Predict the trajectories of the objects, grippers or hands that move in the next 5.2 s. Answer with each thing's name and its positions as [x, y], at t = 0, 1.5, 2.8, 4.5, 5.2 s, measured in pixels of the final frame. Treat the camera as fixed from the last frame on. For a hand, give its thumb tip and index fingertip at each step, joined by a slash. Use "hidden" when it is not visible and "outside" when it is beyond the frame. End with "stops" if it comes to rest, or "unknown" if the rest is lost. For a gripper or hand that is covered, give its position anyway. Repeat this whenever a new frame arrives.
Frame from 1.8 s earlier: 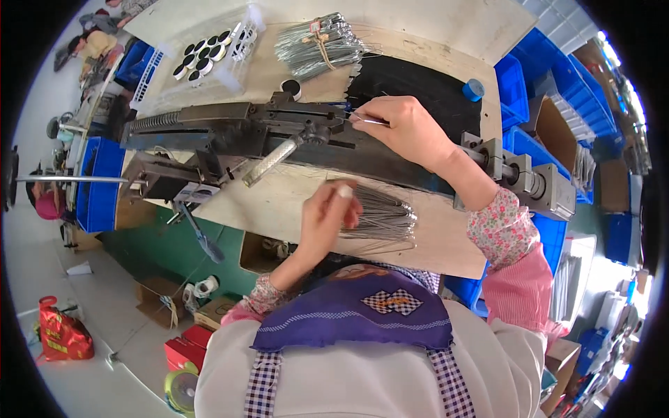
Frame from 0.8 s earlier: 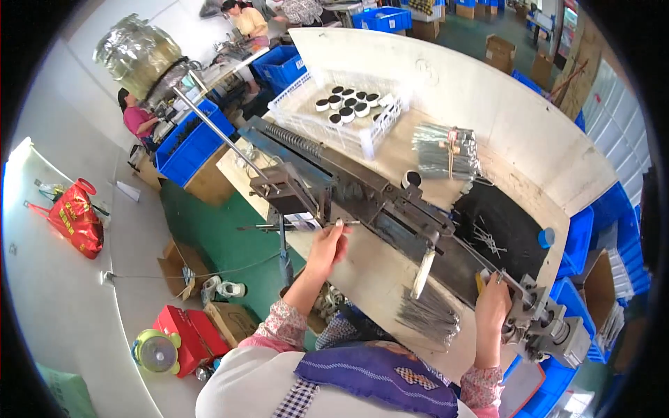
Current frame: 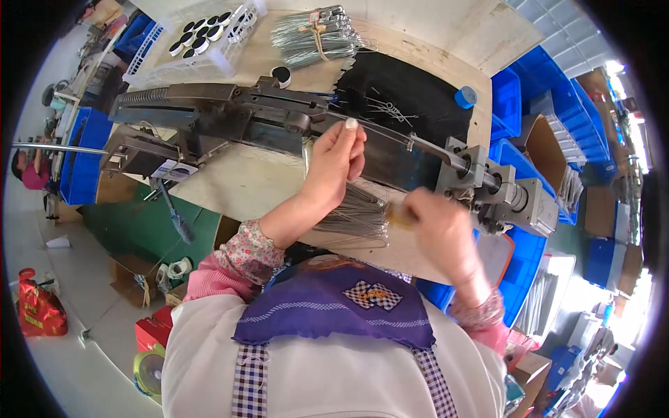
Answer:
small yellow channel-shaped holder: [400, 216] [349, 122] [350, 118] [372, 157] [372, 157]
flat grey metal plate: hidden [353, 113] [357, 111] hidden [404, 229]
blue-handled machine lever: [182, 228] [182, 228] [182, 228] [171, 200] [178, 233]
thin looped metal wire: hidden hidden hidden [373, 231] [375, 216]
left hand: [352, 122]/[361, 139] [297, 120]/[355, 117] [294, 116]/[351, 113] [196, 209]/[152, 203] [347, 233]/[356, 224]
right hand: [411, 203]/[415, 202] [373, 119]/[366, 112] [377, 120]/[370, 111] [398, 233]/[401, 228] [393, 208]/[385, 191]

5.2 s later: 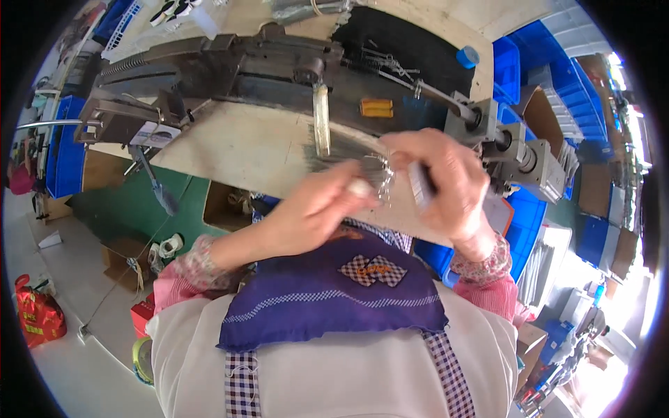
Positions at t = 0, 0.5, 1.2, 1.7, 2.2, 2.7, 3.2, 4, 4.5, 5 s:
small yellow channel-shaped holder: [376, 108] [376, 108] [376, 108] [376, 108] [376, 108] [376, 108] [394, 155] [362, 54] [370, 69] [350, 68]
flat grey metal plate: [420, 183] [386, 92] [410, 92] [343, 54] [329, 63] hidden hidden hidden [386, 43] [354, 60]
tape-wrapped silver clamp handle: [322, 120] [322, 120] [322, 120] [322, 120] [230, 84] [311, 112] stops
thin looped metal wire: [383, 169] hidden hidden hidden hidden [387, 78] stops
left hand: [352, 187]/[360, 178] [258, 86]/[285, 97] [384, 92]/[379, 94] [266, 103]/[291, 119] [218, 61]/[241, 68] [237, 125]/[249, 140] [201, 116]/[218, 121] [360, 68]/[370, 86] [352, 64]/[386, 84] [300, 59]/[364, 65]
right hand: [407, 159]/[401, 137] [407, 97]/[398, 79] [410, 91]/[414, 84] [336, 63]/[340, 53] [333, 67]/[336, 60] [369, 121]/[360, 113] [404, 149]/[410, 145] [383, 56]/[375, 47] [374, 56]/[370, 62] [383, 79]/[365, 57]

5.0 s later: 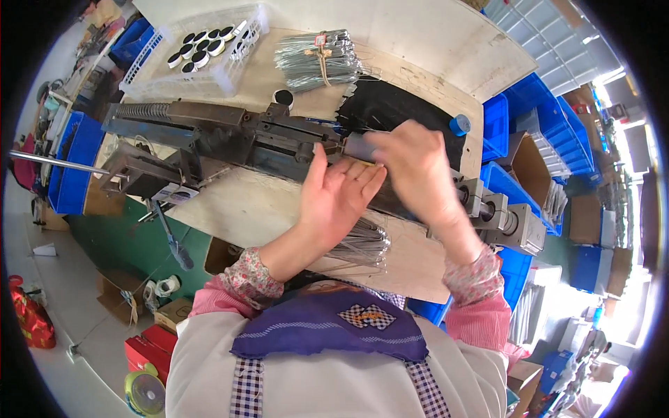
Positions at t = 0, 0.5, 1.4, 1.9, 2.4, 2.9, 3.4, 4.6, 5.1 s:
small yellow channel-shaped holder: [359, 157] [361, 152] [364, 153] [382, 187] [383, 224] stops
flat grey metal plate: [362, 147] [368, 147] hidden hidden [460, 247] [423, 246] [392, 175] [364, 153] [357, 152]
blue-handled machine lever: [180, 254] [180, 254] [180, 254] [180, 254] [136, 255] [182, 253] stops
thin looped metal wire: hidden hidden hidden hidden [410, 239] [382, 242] hidden hidden hidden
left hand: [315, 143]/[370, 150] [313, 140]/[366, 149] [311, 131]/[361, 141] [366, 195]/[376, 189] [145, 254]/[114, 247] [353, 261]/[360, 241] [311, 190]/[329, 203] [328, 208]/[335, 200] [348, 195]/[348, 188]
right hand: [385, 165]/[371, 145] [388, 155]/[383, 147] [397, 184]/[400, 156] [384, 262]/[388, 254] [444, 238]/[446, 235] [405, 231]/[407, 221] [404, 178]/[399, 167] [362, 155]/[357, 146] [359, 155]/[353, 147]

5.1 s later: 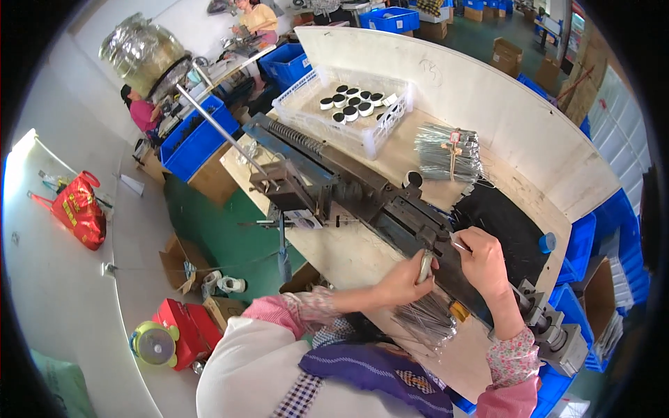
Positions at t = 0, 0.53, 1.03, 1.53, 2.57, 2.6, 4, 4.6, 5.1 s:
small yellow channel-shaped holder: [459, 310] [454, 307] [462, 317] [459, 332] [468, 243] [465, 242] [465, 243] [464, 252] [465, 281]
flat grey metal plate: [460, 243] hidden hidden hidden hidden hidden [498, 251] hidden hidden
left hand: [442, 275]/[443, 271] [334, 214]/[348, 228] [353, 227]/[361, 235] [475, 258]/[472, 272] [446, 225]/[482, 248] [442, 223]/[480, 246] [426, 226]/[465, 241] [445, 232]/[462, 247] [396, 308]/[414, 297]
right hand: [461, 246]/[459, 238] [459, 318]/[460, 306] [468, 325]/[471, 319] [467, 338]/[472, 336] [490, 242]/[485, 230] [497, 242]/[495, 226] [504, 260]/[506, 242] [470, 313]/[478, 296] [445, 349]/[451, 347]

